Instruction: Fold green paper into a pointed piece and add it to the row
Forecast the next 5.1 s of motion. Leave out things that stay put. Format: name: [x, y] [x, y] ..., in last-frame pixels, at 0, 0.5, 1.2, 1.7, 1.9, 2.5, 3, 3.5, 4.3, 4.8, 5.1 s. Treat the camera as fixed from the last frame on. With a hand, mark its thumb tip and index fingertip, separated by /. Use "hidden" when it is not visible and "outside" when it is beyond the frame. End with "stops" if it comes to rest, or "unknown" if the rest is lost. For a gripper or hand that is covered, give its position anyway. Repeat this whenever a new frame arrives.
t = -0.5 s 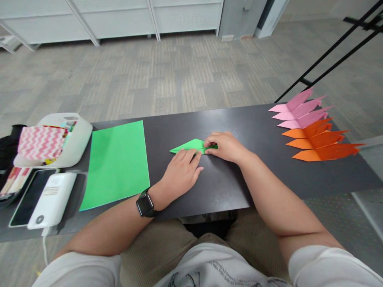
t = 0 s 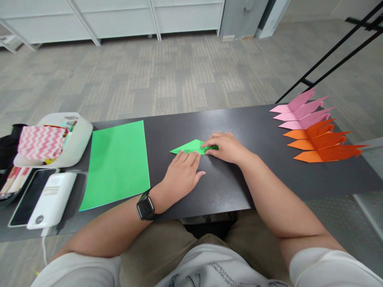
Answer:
left hand: [203, 172]/[200, 156] [201, 170]/[197, 156] [188, 165]/[179, 163] [205, 177]/[204, 161] [205, 177]/[203, 161] [207, 178]/[204, 161] [205, 175]/[201, 159] [195, 163]/[196, 158] [187, 157]/[194, 154] [193, 159]/[194, 158] [194, 158]/[192, 159]
right hand: [207, 152]/[202, 149] [204, 152]/[203, 149] [204, 152]/[203, 149] [206, 152]/[202, 149] [207, 152]/[202, 149] [209, 151]/[201, 147] [206, 150]/[200, 151] [211, 152]/[201, 156] [202, 156]/[197, 157] [200, 156]/[199, 158] [199, 155]/[200, 156]

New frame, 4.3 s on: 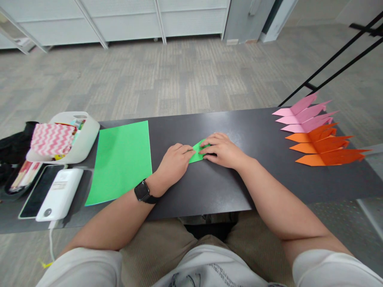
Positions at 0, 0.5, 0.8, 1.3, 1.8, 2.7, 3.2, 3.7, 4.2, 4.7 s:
left hand: [189, 157]/[196, 155] [196, 159]/[196, 158] [197, 158]/[195, 159] [195, 156]/[194, 157] [195, 158]/[196, 158] [192, 158]/[198, 159] [192, 159]/[198, 159] [196, 165]/[198, 159] [198, 167]/[198, 159] [195, 169]/[196, 162]
right hand: [204, 156]/[199, 157] [202, 156]/[201, 158] [202, 155]/[202, 157] [202, 153]/[203, 154] [203, 154]/[203, 153] [207, 155]/[204, 157] [206, 150]/[202, 145] [209, 152]/[208, 137] [202, 153]/[199, 138] [202, 154]/[196, 140]

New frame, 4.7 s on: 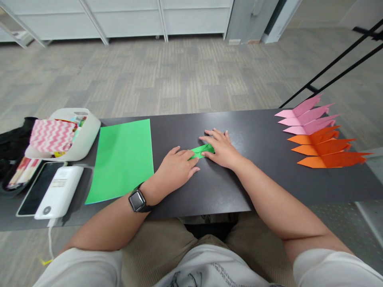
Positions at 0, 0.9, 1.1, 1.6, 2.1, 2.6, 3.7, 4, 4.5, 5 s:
green folded origami piece: [200, 151] [197, 152] [201, 151] [201, 151] [202, 154] [201, 153] [201, 150] [200, 150] [200, 149] [202, 135]
left hand: [197, 169]/[198, 161] [193, 159]/[189, 160] [200, 159]/[200, 153] [200, 157]/[200, 157] [200, 156]/[200, 157] [197, 152]/[198, 149] [195, 148]/[195, 150] [195, 147]/[194, 149] [198, 153]/[199, 150] [188, 141]/[188, 143]
right hand: [204, 153]/[199, 139] [203, 153]/[199, 140] [204, 153]/[199, 139] [205, 156]/[203, 154] [205, 154]/[203, 156] [204, 149]/[202, 148] [207, 146]/[208, 148] [208, 146]/[208, 147] [205, 147]/[205, 151] [201, 151]/[207, 137]

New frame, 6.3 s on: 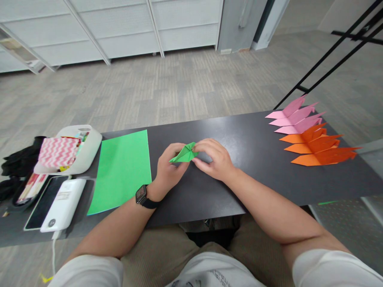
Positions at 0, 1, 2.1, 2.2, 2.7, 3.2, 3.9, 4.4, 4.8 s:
green folded origami piece: [186, 154] [186, 153] [186, 161] [188, 162] [188, 165] [197, 158] [204, 160] [208, 168] [211, 167]
left hand: [189, 155]/[189, 151] [191, 157]/[191, 156] [183, 150]/[181, 152] [180, 147]/[179, 148] [171, 141]/[171, 151] [194, 160]/[192, 153] [201, 162]/[201, 154] [202, 164]/[202, 164] [204, 163]/[202, 163]
right hand: [193, 158]/[192, 155] [196, 153]/[194, 150] [190, 161]/[193, 161] [190, 160]/[194, 161] [191, 162]/[195, 163] [199, 153]/[199, 147] [205, 155]/[201, 153] [205, 158]/[197, 160] [207, 157]/[201, 159]

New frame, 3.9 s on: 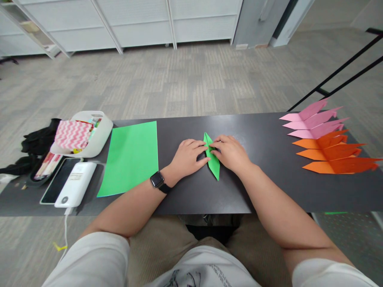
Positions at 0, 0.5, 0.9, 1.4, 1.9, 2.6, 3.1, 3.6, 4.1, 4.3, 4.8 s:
green folded origami piece: [211, 156] [215, 164] [217, 164] [216, 163] [210, 160] [212, 162] [212, 162] [212, 162] [212, 163] [212, 163] [210, 165]
left hand: [209, 158]/[209, 150] [209, 160]/[210, 160] [212, 159]/[209, 159] [210, 166]/[209, 163] [210, 167]/[206, 158] [212, 177]/[210, 153] [211, 171]/[208, 152] [212, 172]/[210, 146] [212, 180]/[212, 173] [211, 176]/[213, 173] [206, 165]/[207, 166]
right hand: [213, 151]/[209, 149] [212, 155]/[204, 156] [215, 154]/[208, 155] [214, 155]/[208, 157] [213, 156]/[210, 157] [217, 169]/[210, 156] [216, 169]/[209, 152] [215, 169]/[206, 148] [216, 169]/[207, 148] [223, 169]/[211, 158] [215, 169]/[211, 161]

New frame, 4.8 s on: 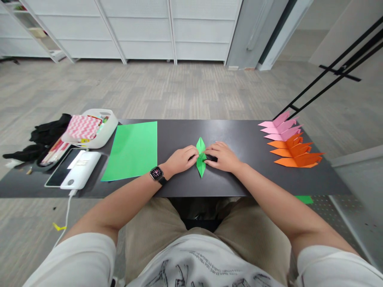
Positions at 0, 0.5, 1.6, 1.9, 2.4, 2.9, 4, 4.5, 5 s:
left hand: [197, 156]/[198, 158] [197, 157]/[200, 156] [198, 154]/[195, 156] [197, 153]/[195, 151] [198, 154]/[199, 150] [197, 153]/[198, 150] [196, 154]/[199, 151] [196, 154]/[199, 152] [196, 153]/[197, 149]
right hand: [205, 161]/[202, 155] [206, 156]/[202, 157] [203, 154]/[205, 156] [203, 150]/[201, 144] [203, 149]/[202, 141] [201, 147]/[198, 146] [204, 150]/[205, 151] [203, 152]/[201, 150] [201, 151]/[198, 149]

